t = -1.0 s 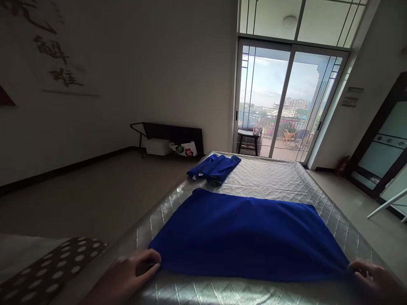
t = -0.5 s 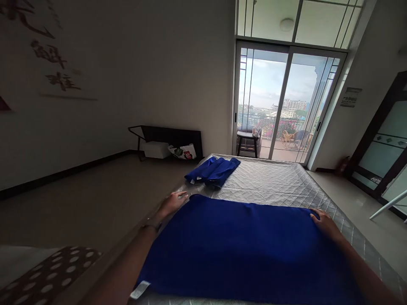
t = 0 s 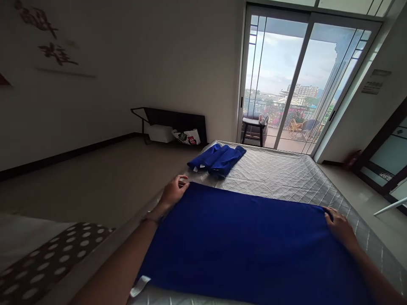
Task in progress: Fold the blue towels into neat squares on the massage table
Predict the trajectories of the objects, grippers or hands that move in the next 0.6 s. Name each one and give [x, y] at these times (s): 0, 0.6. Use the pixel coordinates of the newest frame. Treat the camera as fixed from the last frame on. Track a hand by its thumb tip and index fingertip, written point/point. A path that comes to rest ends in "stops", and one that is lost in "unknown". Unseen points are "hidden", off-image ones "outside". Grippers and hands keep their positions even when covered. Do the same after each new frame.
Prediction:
left hand: [188, 182]/[187, 178] [203, 194]/[204, 186]
right hand: [325, 212]/[320, 206] [312, 216]/[309, 207]

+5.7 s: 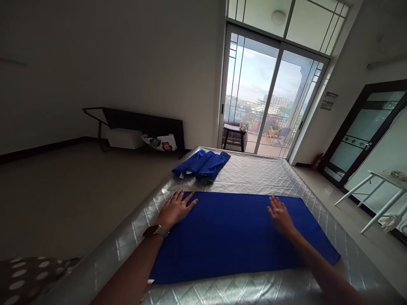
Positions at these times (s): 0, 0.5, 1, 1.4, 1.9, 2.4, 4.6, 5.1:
left hand: [196, 199]/[191, 190] [197, 199]/[192, 190] [195, 199]/[191, 190] [184, 250]/[184, 227] [169, 252]/[172, 230] [168, 234]/[167, 219] [194, 198]/[190, 190] [193, 198]/[189, 190]

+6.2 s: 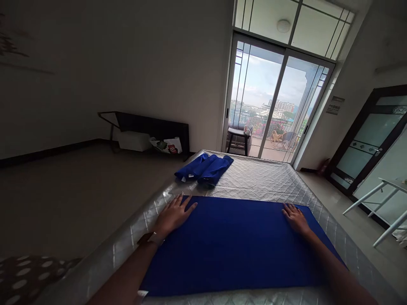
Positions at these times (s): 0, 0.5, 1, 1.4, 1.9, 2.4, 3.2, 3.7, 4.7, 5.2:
blue towel with white tag: [242, 242] [242, 242] [242, 242] [242, 242] [242, 242] [242, 242] [242, 242] [238, 242] [245, 240] [213, 243]
right hand: [283, 210]/[281, 203] [269, 209]/[267, 201] unknown

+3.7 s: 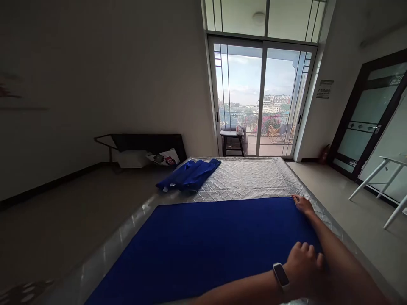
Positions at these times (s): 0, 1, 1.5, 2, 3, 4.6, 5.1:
blue towel with white tag: [219, 244] [218, 242] [183, 250] [185, 249] [160, 258] [211, 231] [212, 230]
left hand: [321, 271]/[314, 263] [266, 241]/[273, 242] [109, 286]/[120, 291] [90, 303]/outside [69, 257]/[84, 250] [165, 266]/[171, 269] [155, 275]/[166, 263]
right hand: [292, 195]/[289, 195] [273, 183]/[274, 186] [177, 186]/[173, 184] [161, 206]/[157, 206] [233, 176]/[232, 172] [247, 237]/[242, 239] [261, 255]/[253, 253]

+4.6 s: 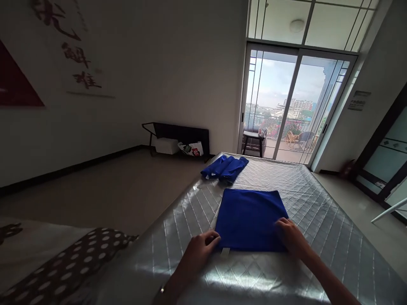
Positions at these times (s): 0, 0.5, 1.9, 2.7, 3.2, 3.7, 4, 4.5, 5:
blue towel with white tag: [252, 219] [254, 218] [270, 217] [263, 224] [259, 230] stops
left hand: [222, 236]/[223, 240] [217, 240]/[220, 234] [235, 163]/[233, 164] [221, 239]/[225, 238] [211, 251]/[216, 250] [209, 252]/[214, 247] [262, 244]/[262, 234] [249, 239]/[244, 223] [233, 241]/[226, 224]
right hand: [280, 231]/[275, 232] [294, 248]/[286, 246] [327, 179]/[321, 182] [311, 265]/[296, 256] [308, 270]/[296, 271] [283, 244]/[282, 232] [281, 246]/[283, 231] [281, 247]/[283, 231] [280, 228]/[280, 216]

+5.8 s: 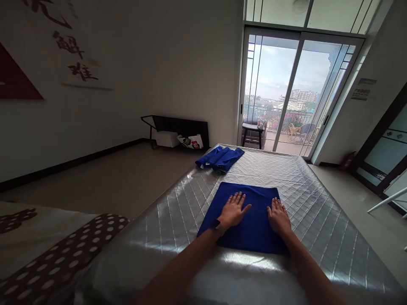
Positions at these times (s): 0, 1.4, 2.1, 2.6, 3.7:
left hand: [249, 205]/[243, 195] [235, 189]/[231, 183] [231, 189]/[226, 182] [271, 198]/[271, 191] [233, 188]/[227, 182]
right hand: [268, 207]/[273, 199] [268, 196]/[271, 190] stops

